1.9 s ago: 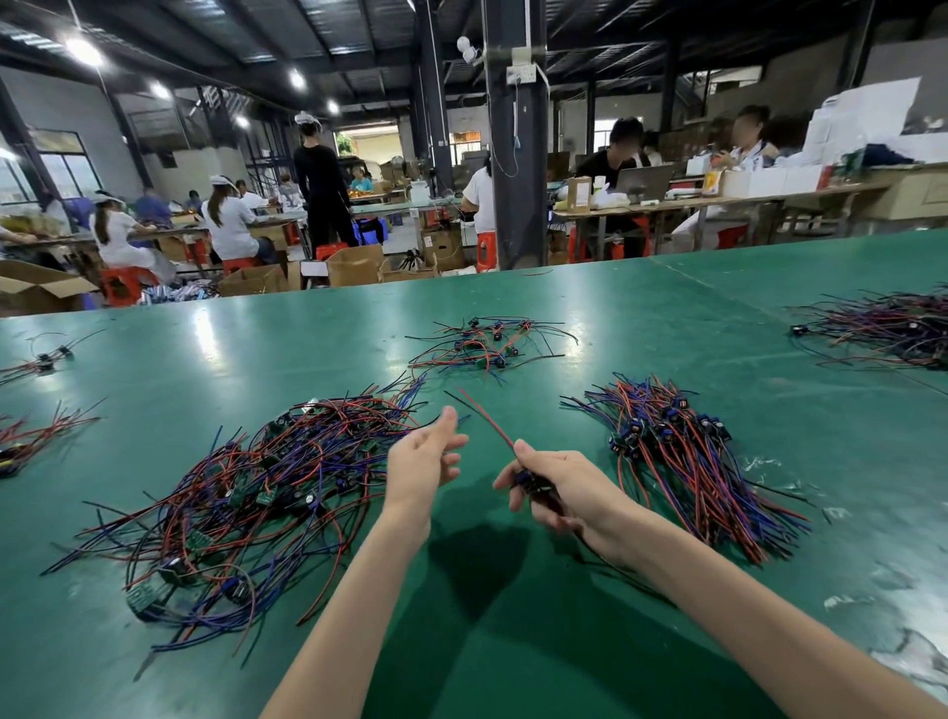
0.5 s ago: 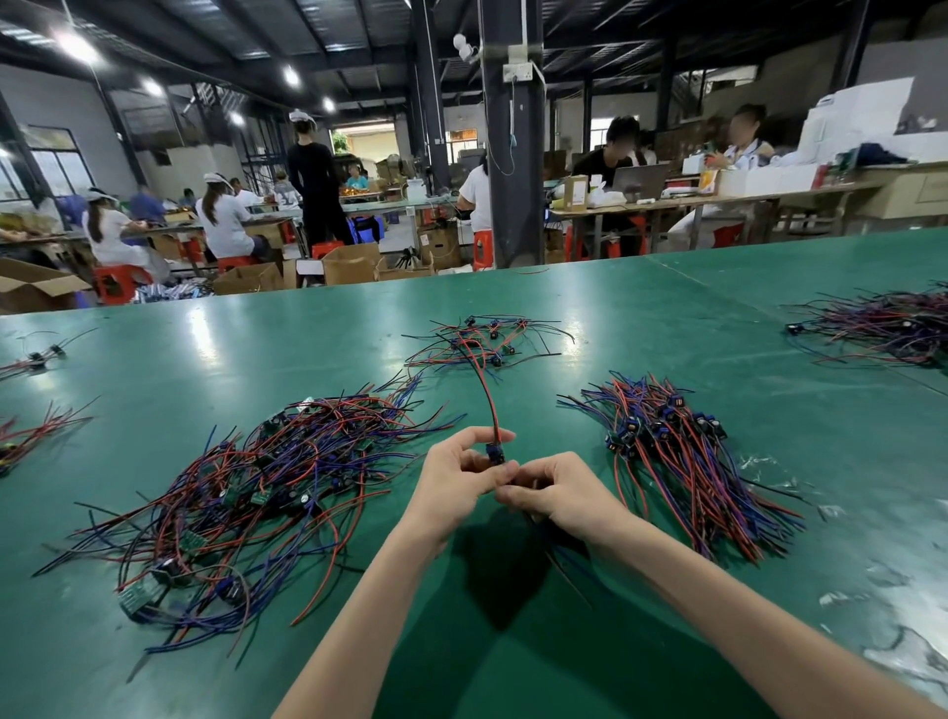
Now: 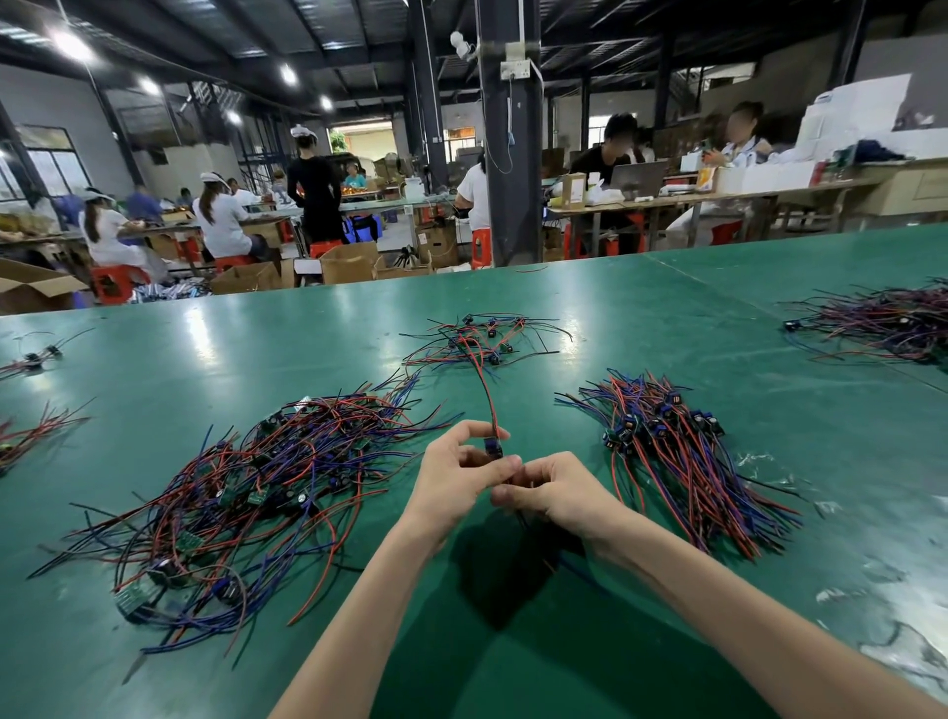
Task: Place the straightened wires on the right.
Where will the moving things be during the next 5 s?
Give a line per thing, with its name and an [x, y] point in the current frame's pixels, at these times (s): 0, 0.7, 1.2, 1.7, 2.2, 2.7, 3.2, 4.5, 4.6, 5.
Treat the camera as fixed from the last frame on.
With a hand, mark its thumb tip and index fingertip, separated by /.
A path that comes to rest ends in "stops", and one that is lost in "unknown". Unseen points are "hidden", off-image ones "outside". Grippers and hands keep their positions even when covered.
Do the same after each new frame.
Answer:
small circuit module with red, blue and black wires: [493, 448] [456, 437] [404, 429] [449, 435] [421, 427] [394, 423] [408, 420] [526, 409] [568, 385] [634, 425]
left hand: [518, 463]/[508, 439] [479, 446]/[465, 430] [430, 431]/[411, 418] [475, 446]/[463, 433] [449, 431]/[431, 423] [420, 420]/[402, 416] [433, 416]/[416, 412] [515, 446]/[512, 444] [513, 442]/[510, 444] [473, 439]/[474, 435]
right hand: [490, 493]/[502, 503] [472, 506]/[495, 518] [462, 523]/[482, 532] [484, 484]/[483, 521] [477, 508]/[486, 516] [500, 492]/[499, 501] [531, 468]/[519, 481] [533, 436]/[535, 450] [573, 413]/[569, 428] [663, 433]/[671, 441]

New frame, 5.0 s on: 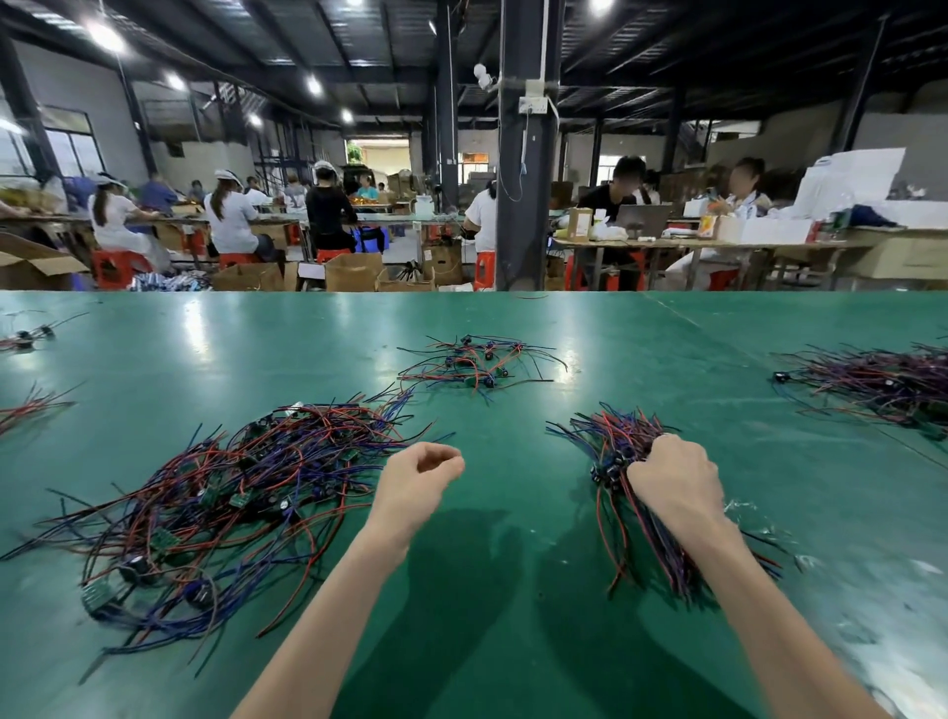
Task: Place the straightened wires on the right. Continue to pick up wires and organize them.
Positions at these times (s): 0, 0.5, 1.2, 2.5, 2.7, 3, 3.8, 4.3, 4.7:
small circuit module with red, blue and black wires: hidden hidden [323, 422] [489, 479] [490, 479] [484, 472] [442, 443] [457, 508] [486, 502]
left hand: [462, 460]/[464, 457] [349, 472]/[345, 460] [332, 390]/[322, 394] [492, 485]/[498, 459] [492, 480]/[497, 464] [484, 457]/[483, 453] [438, 414]/[462, 410] [464, 432]/[479, 459] [488, 456]/[506, 466]
right hand: [649, 472]/[657, 481] [544, 470]/[557, 466] [498, 504]/[509, 501] [516, 470]/[480, 469] [516, 469]/[476, 462] [518, 475]/[496, 457] [490, 461]/[449, 508] [467, 495]/[458, 523] [482, 483]/[473, 489]

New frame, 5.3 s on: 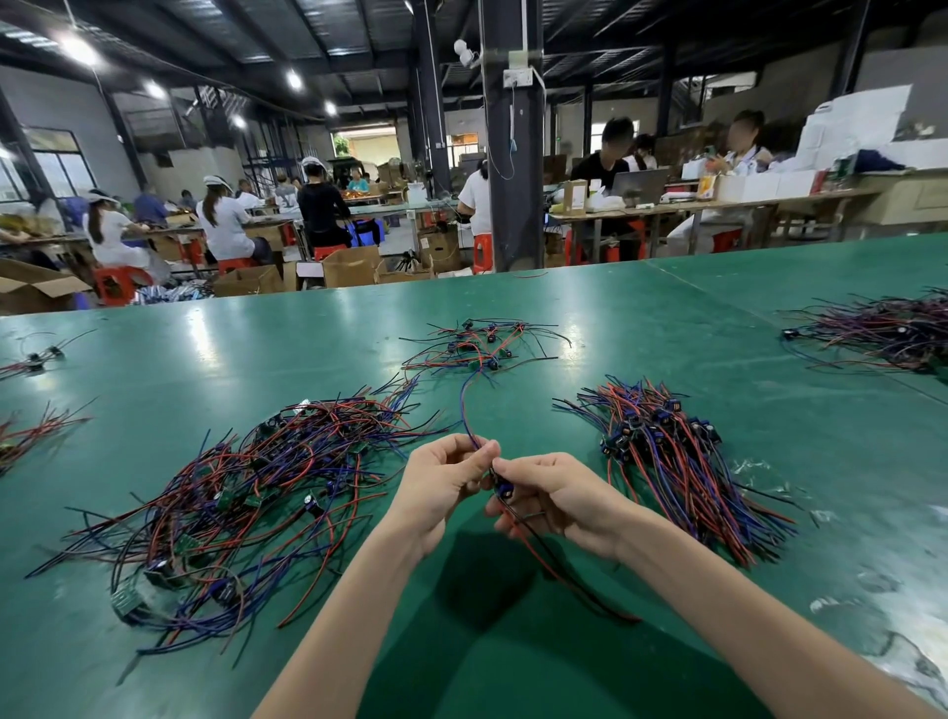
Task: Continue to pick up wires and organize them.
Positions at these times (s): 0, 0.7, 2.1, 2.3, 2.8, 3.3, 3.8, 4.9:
small circuit module with red, blue and black wires: [504, 488] [513, 499] [518, 512] [512, 516] [518, 503] [507, 517] [508, 507] [494, 452]
left hand: [500, 447]/[495, 454] [504, 454]/[504, 461] [411, 424]/[415, 432] [408, 419]/[414, 430] [509, 460]/[507, 464] [423, 425]/[419, 435] [425, 414]/[421, 422] [514, 466]/[519, 470]
right hand: [489, 466]/[480, 491] [495, 481]/[491, 499] [497, 500]/[499, 512] [493, 507]/[498, 516] [499, 481]/[500, 495] [485, 505]/[491, 522] [486, 481]/[484, 505] [501, 478]/[494, 493]

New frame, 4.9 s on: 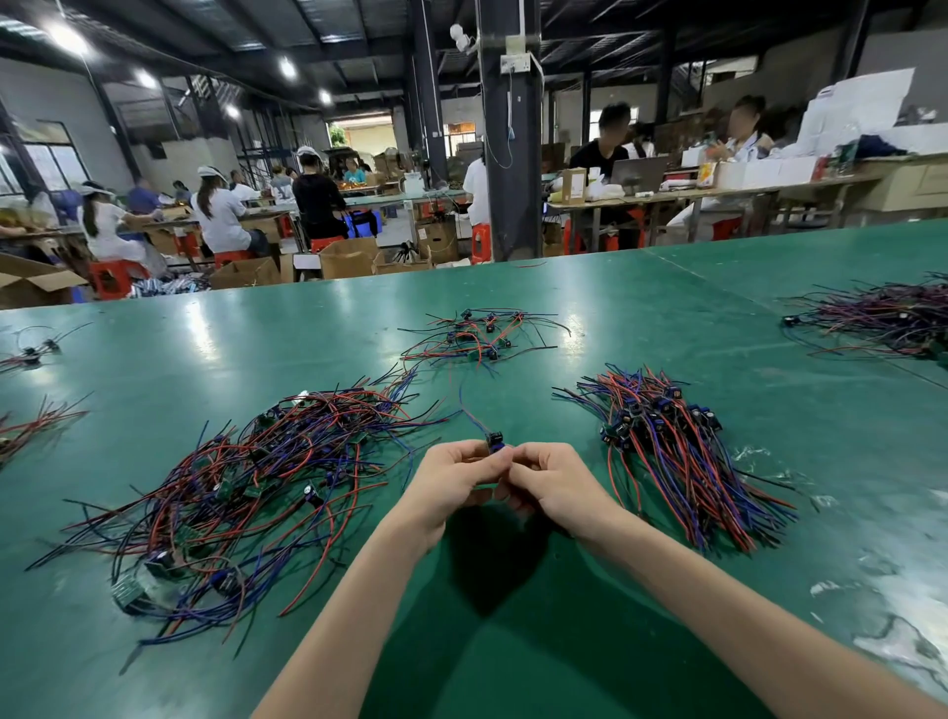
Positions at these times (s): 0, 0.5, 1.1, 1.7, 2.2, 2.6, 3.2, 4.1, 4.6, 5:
small circuit module with red, blue and black wires: [495, 440] [490, 433] [471, 431] [415, 418] [409, 419] [407, 419] [414, 413] [484, 433] [408, 416] [395, 416]
left hand: [514, 455]/[519, 459] [512, 451]/[511, 458] [490, 442]/[492, 455] [434, 425]/[437, 434] [428, 424]/[431, 434] [427, 425]/[429, 433] [435, 413]/[444, 423] [507, 447]/[500, 467] [428, 421]/[429, 432] [415, 421]/[418, 432]
right hand: [501, 467]/[495, 482] [498, 464]/[495, 473] [488, 478]/[490, 492] [465, 495]/[462, 512] [480, 497]/[454, 504] [486, 487]/[460, 460] [509, 431]/[473, 479] [486, 474]/[493, 443] [458, 497]/[451, 447] [479, 507]/[445, 457]

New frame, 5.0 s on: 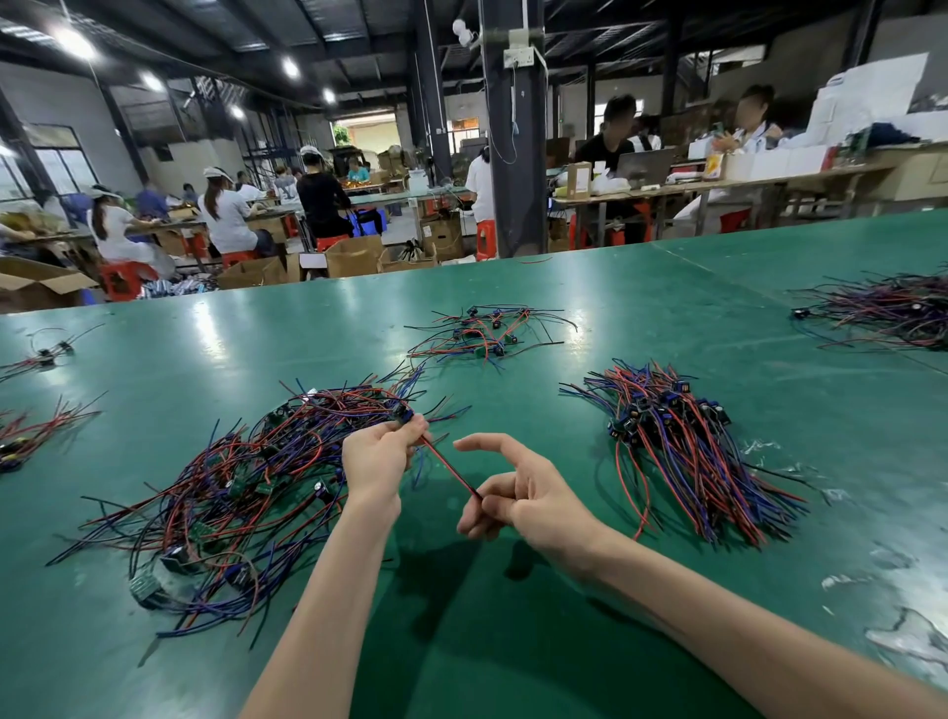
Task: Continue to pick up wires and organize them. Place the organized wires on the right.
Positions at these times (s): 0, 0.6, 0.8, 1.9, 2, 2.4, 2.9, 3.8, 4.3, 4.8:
small circuit module with red, blue and black wires: [403, 412] [389, 408] [391, 406] [458, 418] [466, 421] [520, 389] [623, 421] hidden hidden hidden
left hand: [423, 417]/[426, 428] [413, 414]/[417, 421] [415, 409]/[420, 415] [478, 428]/[482, 437] [488, 433]/[490, 441] [494, 420]/[500, 427] [457, 418]/[470, 418] [367, 468]/[372, 460] [373, 456]/[365, 448] [410, 388]/[411, 389]
right hand: [488, 502]/[453, 453] [495, 484]/[480, 459] [513, 467]/[506, 445] [481, 473]/[480, 494] [479, 477]/[483, 496] [517, 437]/[518, 453] [613, 442]/[628, 446] [538, 455]/[546, 443] [550, 455]/[562, 451] [530, 446]/[535, 435]

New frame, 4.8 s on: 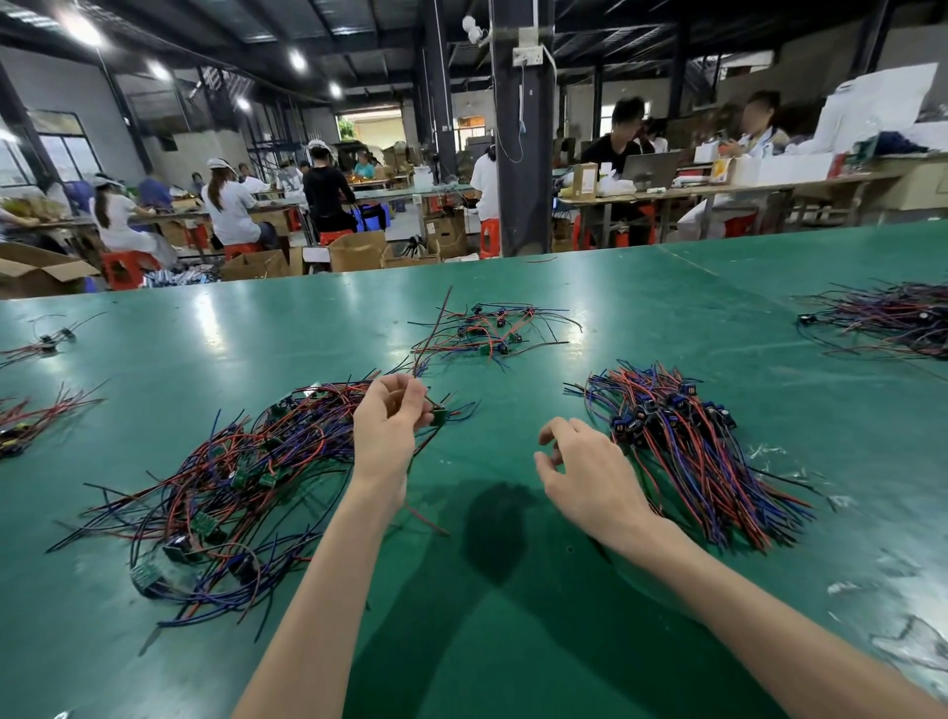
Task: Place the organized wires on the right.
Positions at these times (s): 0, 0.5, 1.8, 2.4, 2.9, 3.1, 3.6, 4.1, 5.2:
small circuit module with red, blue and black wires: [437, 415] [494, 446] [553, 430] [538, 466] [538, 482] [531, 473] [519, 470] [529, 486] [529, 503]
left hand: [416, 383]/[417, 385] [481, 404]/[480, 401] [529, 459]/[539, 449] [532, 444]/[540, 449] [541, 463]/[539, 461] [534, 451]/[519, 456] [515, 432]/[509, 433] [525, 427]/[516, 445] [520, 449]/[522, 448]
right hand: [536, 445]/[540, 434] [495, 457]/[491, 435] [564, 403]/[591, 381] [529, 433]/[540, 402] [520, 439]/[524, 430] [515, 432]/[519, 435] [501, 470]/[508, 462] [499, 467]/[498, 488] [508, 487]/[496, 513]

